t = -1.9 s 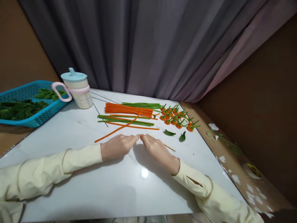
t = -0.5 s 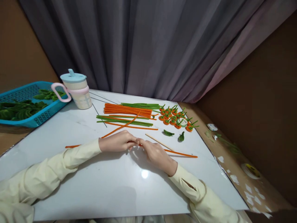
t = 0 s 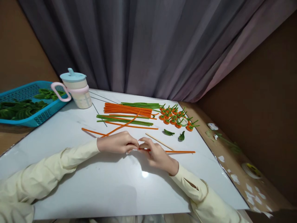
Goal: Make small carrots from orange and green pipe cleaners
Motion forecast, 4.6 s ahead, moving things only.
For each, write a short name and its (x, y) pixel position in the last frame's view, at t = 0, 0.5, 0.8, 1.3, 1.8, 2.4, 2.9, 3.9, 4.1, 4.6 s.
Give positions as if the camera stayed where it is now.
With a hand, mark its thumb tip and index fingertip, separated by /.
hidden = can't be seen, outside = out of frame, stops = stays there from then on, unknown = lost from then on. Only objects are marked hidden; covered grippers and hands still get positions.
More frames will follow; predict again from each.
left hand: (136, 146)/(136, 153) (135, 147)/(135, 153) (133, 149)/(134, 155) (125, 148)/(134, 152) (135, 150)/(134, 153) (135, 148)/(132, 154) (133, 143)/(130, 149) (136, 151)/(134, 155) stops
right hand: (143, 151)/(138, 143) (141, 152)/(139, 154) (139, 154)/(139, 157) (140, 152)/(141, 157) (141, 152)/(142, 155) (144, 152)/(143, 156) (144, 149)/(140, 151) (148, 151)/(140, 153) (148, 153)/(138, 150) (149, 157)/(139, 153)

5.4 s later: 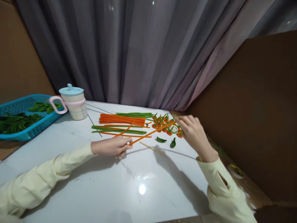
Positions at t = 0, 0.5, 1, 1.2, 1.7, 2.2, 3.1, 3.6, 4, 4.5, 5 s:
joined orange pipe cleaners: (155, 131) (139, 115) (124, 113) (119, 113) (122, 110) (123, 111) (129, 113) (146, 127) (144, 124) (151, 130) (130, 134)
wooden stick: (153, 149) (153, 149) (144, 149) (140, 148) (139, 146) (139, 146) (153, 148) (157, 145) (159, 144) (157, 140) (146, 118)
left hand: (134, 147)/(127, 151) (134, 148)/(129, 153) (137, 144)/(132, 147) (136, 135)/(131, 142) (134, 132)/(130, 138) (133, 135)/(130, 140) (133, 139)/(125, 146) (133, 150)/(138, 146) (135, 150)/(138, 147) (130, 137)/(132, 142) (123, 120)/(122, 127)
right hand: (185, 126)/(176, 125) (149, 133)/(149, 131) (139, 147)/(139, 152) (137, 150)/(136, 155) (131, 151)/(140, 155) (131, 152)/(140, 154) (135, 151)/(136, 153) (137, 146)/(139, 151) (139, 146)/(142, 152) (138, 140)/(136, 140) (128, 135)/(129, 139)

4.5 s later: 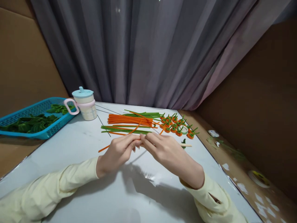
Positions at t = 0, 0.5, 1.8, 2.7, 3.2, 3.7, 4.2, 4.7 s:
joined orange pipe cleaners: (160, 132) (138, 135) (144, 137) (143, 147) (147, 153) (138, 139) (142, 142) (143, 139)
wooden stick: (167, 143) (155, 119) (161, 155) (169, 160) (157, 137) (155, 135) (166, 158) (161, 152)
left hand: (138, 139)/(140, 144) (131, 122)/(130, 129) (140, 141)/(138, 141) (134, 150)/(154, 153) (128, 133)/(138, 134) (127, 132)/(134, 138) (139, 138)/(137, 149) (139, 138)/(141, 140)
right hand: (146, 143)/(144, 142) (135, 137)/(137, 141) (158, 136)/(150, 141) (142, 145)/(146, 156) (136, 141)/(135, 154) (148, 147)/(140, 149) (148, 139)/(148, 147) (144, 138)/(145, 148)

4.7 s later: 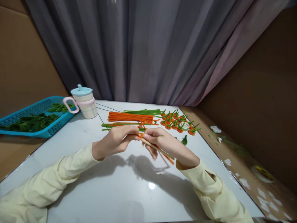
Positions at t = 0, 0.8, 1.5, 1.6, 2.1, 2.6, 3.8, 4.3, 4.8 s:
joined orange pipe cleaners: (142, 136) (140, 131) (160, 156) (164, 157) (159, 159) (160, 160) (140, 133) (141, 134) (141, 136)
wooden stick: (158, 149) (159, 142) (149, 143) (146, 139) (145, 138) (144, 136) (146, 138) (147, 139) (166, 154)
left hand: (137, 135)/(140, 137) (140, 126)/(134, 138) (138, 134)/(139, 138) (139, 131)/(139, 132) (139, 130)/(137, 131) (140, 128)/(144, 127) (139, 127)/(133, 137) (142, 129)/(136, 138) (141, 129)/(136, 140)
right hand: (143, 135)/(145, 145) (153, 139)/(143, 137) (140, 133)/(141, 143) (141, 131)/(142, 141) (142, 130)/(142, 140) (143, 130)/(144, 141) (147, 135)/(151, 141) (146, 134)/(150, 142) (140, 136)/(145, 146)

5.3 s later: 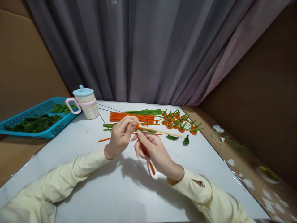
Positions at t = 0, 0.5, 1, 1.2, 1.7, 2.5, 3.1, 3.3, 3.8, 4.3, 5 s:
joined orange pipe cleaners: (142, 142) (144, 128) (146, 135) (147, 138) (139, 131) (149, 132) (147, 135) (148, 133) (148, 150) (156, 128) (147, 134)
wooden stick: (161, 133) (157, 135) (168, 151) (171, 153) (149, 123) (165, 144) (158, 141) (162, 146) (168, 174) (158, 127) (155, 109)
left hand: (134, 122)/(138, 127) (141, 126)/(140, 132) (144, 130)/(141, 141) (143, 126)/(144, 135) (134, 116)/(135, 122) (146, 130)/(142, 141) (143, 134)/(145, 138) (142, 134)/(145, 138) (145, 142)/(146, 150) (139, 122)/(135, 128) (136, 122)/(132, 125)
right hand: (138, 130)/(133, 140) (157, 139)/(149, 140) (148, 134)/(152, 141) (145, 134)/(147, 142) (139, 134)/(136, 141) (160, 130)/(153, 133) (148, 130)/(151, 137) (150, 130)/(155, 138) (148, 147)/(145, 146) (169, 121)/(168, 127) (145, 139)/(148, 134)

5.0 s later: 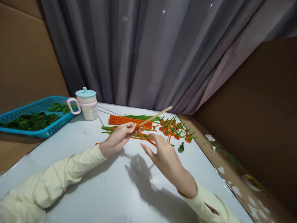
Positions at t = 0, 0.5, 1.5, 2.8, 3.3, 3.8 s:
joined orange pipe cleaners: (148, 139) (140, 132) (147, 143) (150, 155) (147, 154) (148, 157)
wooden stick: (156, 116) (155, 127) (160, 151) (169, 163) (159, 160) (172, 173)
green pipe cleaner leaf piece: (181, 148) (181, 148) (194, 149) (201, 154) stops
left hand: (138, 126)/(134, 130) (138, 124)/(135, 130) (144, 139)/(143, 145) (144, 151)/(142, 157) (145, 154)/(146, 156) (145, 154)/(152, 156)
right hand: (145, 144)/(148, 139) (143, 138)/(142, 141) (149, 140)/(155, 147) (152, 155)/(151, 163) (148, 153)/(151, 161) (148, 152)/(149, 160)

